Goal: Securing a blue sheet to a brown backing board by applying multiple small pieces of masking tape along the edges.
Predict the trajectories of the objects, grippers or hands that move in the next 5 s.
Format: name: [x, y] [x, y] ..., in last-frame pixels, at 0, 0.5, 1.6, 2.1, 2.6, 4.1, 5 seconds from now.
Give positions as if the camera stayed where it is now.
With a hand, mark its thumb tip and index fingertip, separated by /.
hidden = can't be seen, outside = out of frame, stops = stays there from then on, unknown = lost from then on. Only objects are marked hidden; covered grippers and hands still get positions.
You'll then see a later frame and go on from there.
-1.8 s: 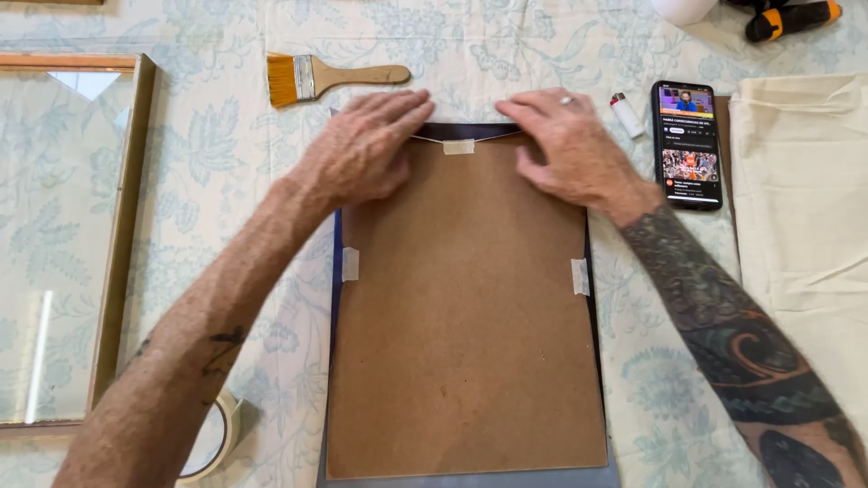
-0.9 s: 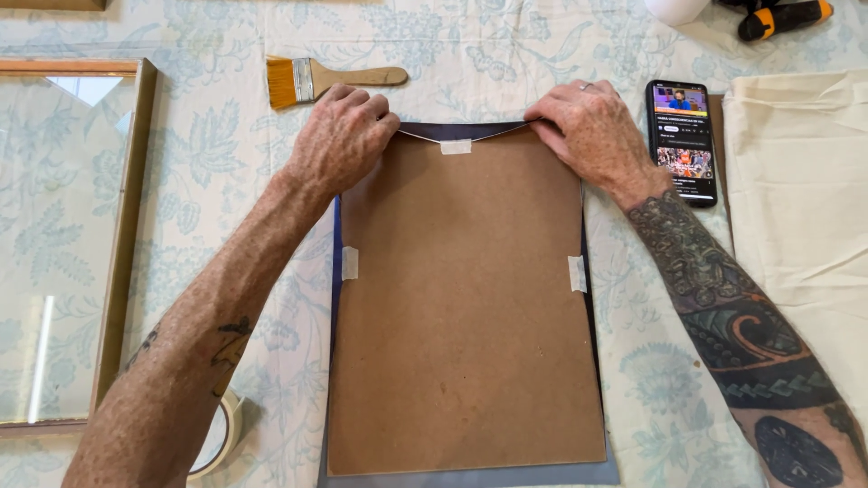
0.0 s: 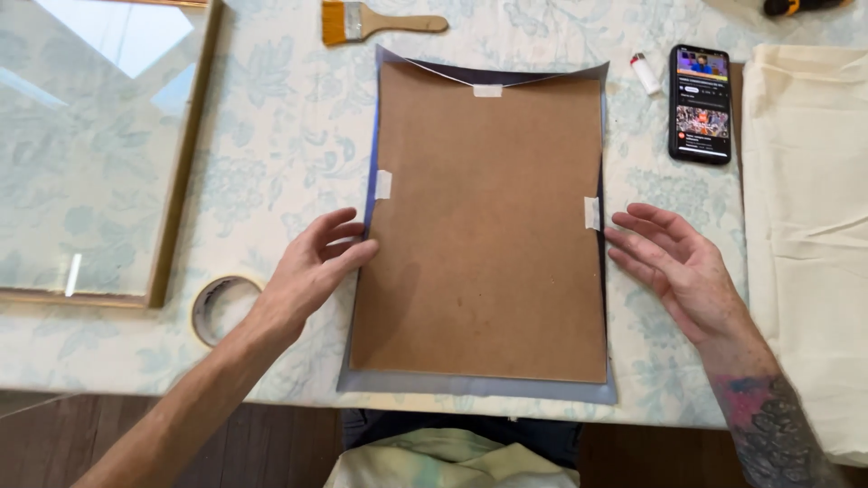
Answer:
masking tape roll: [228, 310] [228, 310] [252, 323] [279, 313] [295, 326] [248, 300] [251, 305]
small piece of masking tape: hidden hidden hidden [346, 304] [339, 308] [509, 414] [480, 405]
left hand: [372, 242]/[358, 212] [356, 272]/[346, 216] [287, 348]/[293, 315] [327, 321]/[331, 309] [331, 318]/[335, 310] [298, 308]/[276, 265] [458, 409]/[466, 407]
right hand: [637, 243]/[630, 212] [610, 261]/[618, 230] [310, 317]/[301, 293] [344, 326]/[343, 282] [332, 320]/[326, 305] [507, 423]/[512, 410] [494, 416]/[487, 408]

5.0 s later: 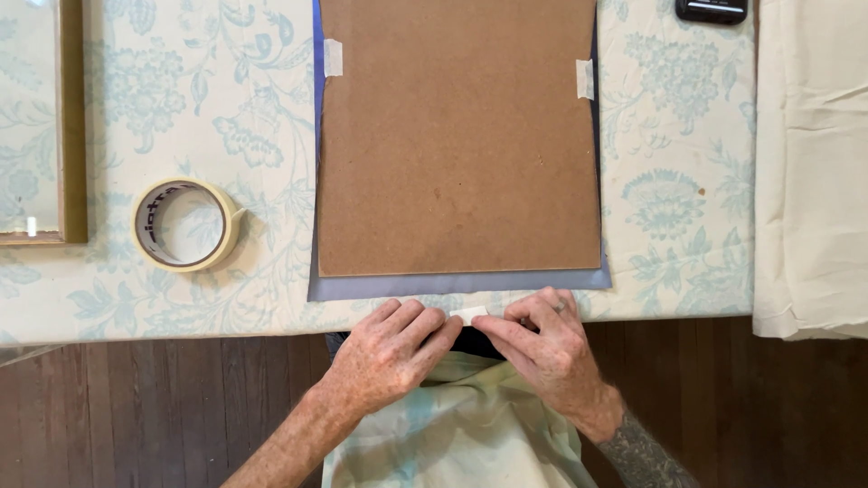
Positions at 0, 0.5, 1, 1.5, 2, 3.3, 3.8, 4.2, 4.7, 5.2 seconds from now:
small piece of masking tape: [468, 314] [460, 313] [462, 306] [463, 299] [463, 300] [475, 298] [480, 297] [474, 286] [474, 276] [467, 260]
blue sheet: [461, 285] [461, 285] [466, 282] [465, 282] [466, 282] [467, 281] [473, 280] [468, 277] [471, 279] [466, 267]
left hand: [445, 320]/[453, 318] [441, 293]/[434, 291] [437, 283]/[438, 290] [435, 280]/[435, 296] [436, 282]/[437, 291] [468, 330]/[463, 288] [471, 316]/[466, 290] [466, 291]/[466, 287] [453, 276]/[453, 282] [450, 264]/[442, 260]
right hand: [484, 324]/[475, 316] [483, 322]/[475, 314] [486, 316]/[474, 310] [490, 307]/[474, 300] [488, 306]/[475, 298] [501, 301]/[476, 283] [501, 301]/[492, 287] [486, 282]/[481, 279] [486, 272]/[484, 270] [481, 266]/[492, 263]

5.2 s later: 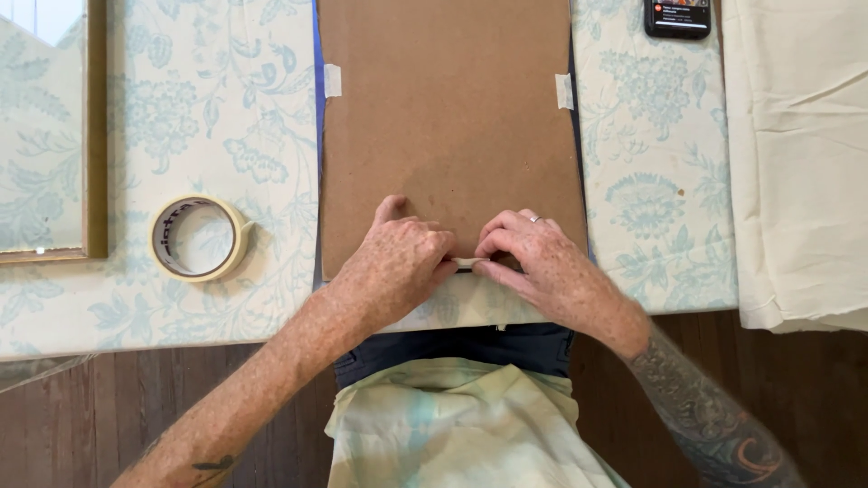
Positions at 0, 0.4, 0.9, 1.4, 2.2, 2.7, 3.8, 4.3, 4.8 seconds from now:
left hand: [448, 268]/[441, 265] [450, 267]/[442, 263] [451, 263]/[446, 263] [447, 261]/[444, 262] [455, 256]/[449, 245] [458, 240]/[451, 242] [465, 235]/[466, 229] stops
right hand: [476, 267]/[487, 264] [472, 278]/[479, 261] [474, 268]/[481, 259] [475, 266]/[483, 258] [478, 261]/[488, 257] [479, 260]/[489, 263] [486, 262]/[509, 269] [480, 269]/[507, 264] [479, 270]/[505, 262]

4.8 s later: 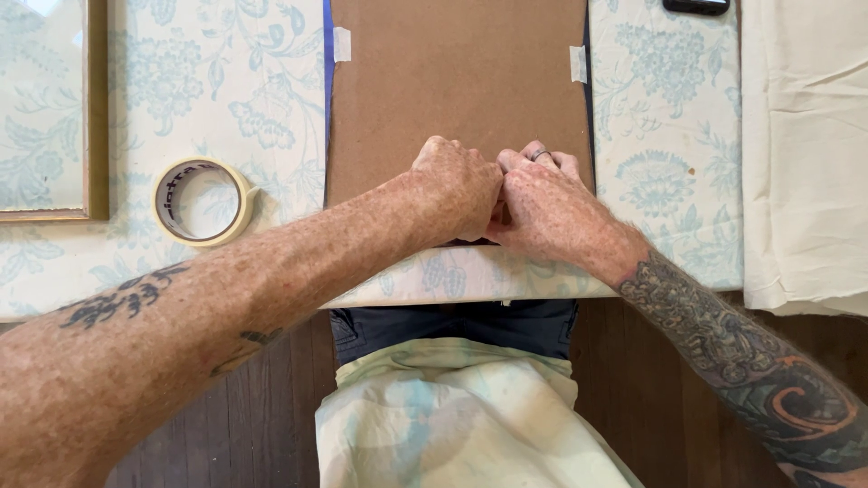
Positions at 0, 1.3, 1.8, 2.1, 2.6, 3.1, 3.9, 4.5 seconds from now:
masking tape roll: [202, 201] [202, 201] [202, 201] [202, 201] [202, 201] [202, 201] [202, 201] [185, 199]
left hand: [472, 210]/[473, 195] [464, 222]/[433, 205] [469, 218]/[434, 203] [461, 218]/[436, 203] [470, 217]/[438, 201] [427, 222]/[428, 199] [256, 248]/[211, 193] [237, 235]/[219, 196]
right hand: [486, 239]/[513, 231] [498, 212]/[510, 195] [491, 213]/[507, 199] [499, 214]/[509, 195] [487, 221]/[501, 196] [628, 180]/[625, 161] [464, 213]/[451, 176] [251, 214]/[217, 170]

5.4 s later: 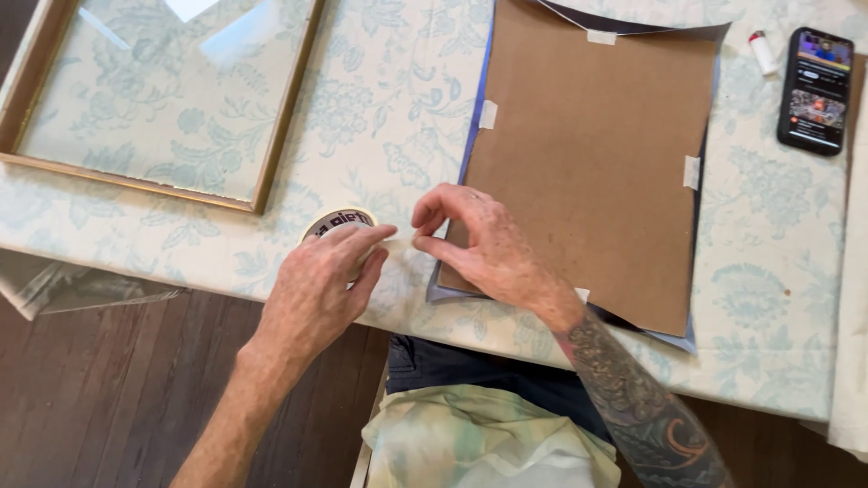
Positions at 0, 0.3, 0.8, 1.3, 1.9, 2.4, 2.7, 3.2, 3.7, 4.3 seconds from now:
masking tape roll: [339, 230] [352, 234] [364, 236] [357, 251] [327, 218] [340, 222] stops
small piece of masking tape: [399, 244] [408, 240] [417, 238] [408, 241] [530, 309] [627, 362] [616, 335] [633, 313] [627, 295] hidden
blue sheet: [597, 314] [597, 314] [597, 314] [597, 314] [597, 314] [597, 314] [597, 314] [597, 314] [617, 313] [631, 314]
left hand: [382, 255]/[396, 230] [390, 253]/[401, 233] [395, 235]/[400, 237] [389, 235]/[397, 245] [378, 228]/[374, 190] [596, 355]/[603, 312] [609, 332]/[617, 302] [628, 304]/[628, 298] [630, 287]/[638, 273] [612, 342]/[638, 306]
right hand: [411, 245]/[408, 223] [405, 255]/[403, 217] [399, 245]/[399, 233] [394, 245]/[400, 239] [522, 402]/[521, 390] [636, 367]/[637, 361] [623, 350]/[634, 303] [658, 338]/[674, 292] [660, 327]/[666, 320] [655, 322]/[659, 318]

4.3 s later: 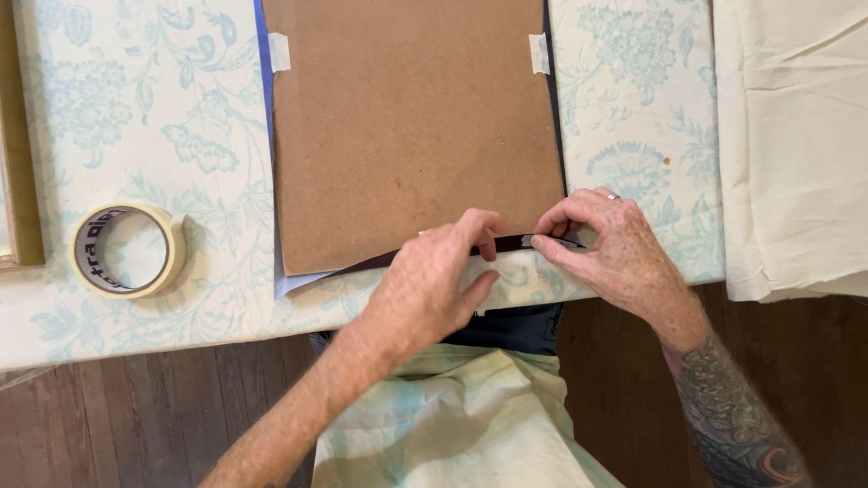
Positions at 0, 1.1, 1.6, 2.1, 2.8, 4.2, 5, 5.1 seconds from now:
small piece of masking tape: hidden hidden hidden [497, 258] [474, 260] [477, 240] stops
blue sheet: [505, 244] [444, 252] [441, 252] [417, 254] [396, 255] [471, 253] stops
left hand: [488, 282]/[502, 237] [535, 342]/[528, 268] [529, 327]/[516, 250] [506, 313]/[495, 226] [473, 297]/[478, 201] [464, 240]/[460, 236] stops
right hand: [534, 244]/[537, 238] [568, 267]/[585, 240] [569, 238]/[572, 242] [515, 278]/[530, 242] [480, 278]/[488, 268] [487, 236]/[490, 216] stops

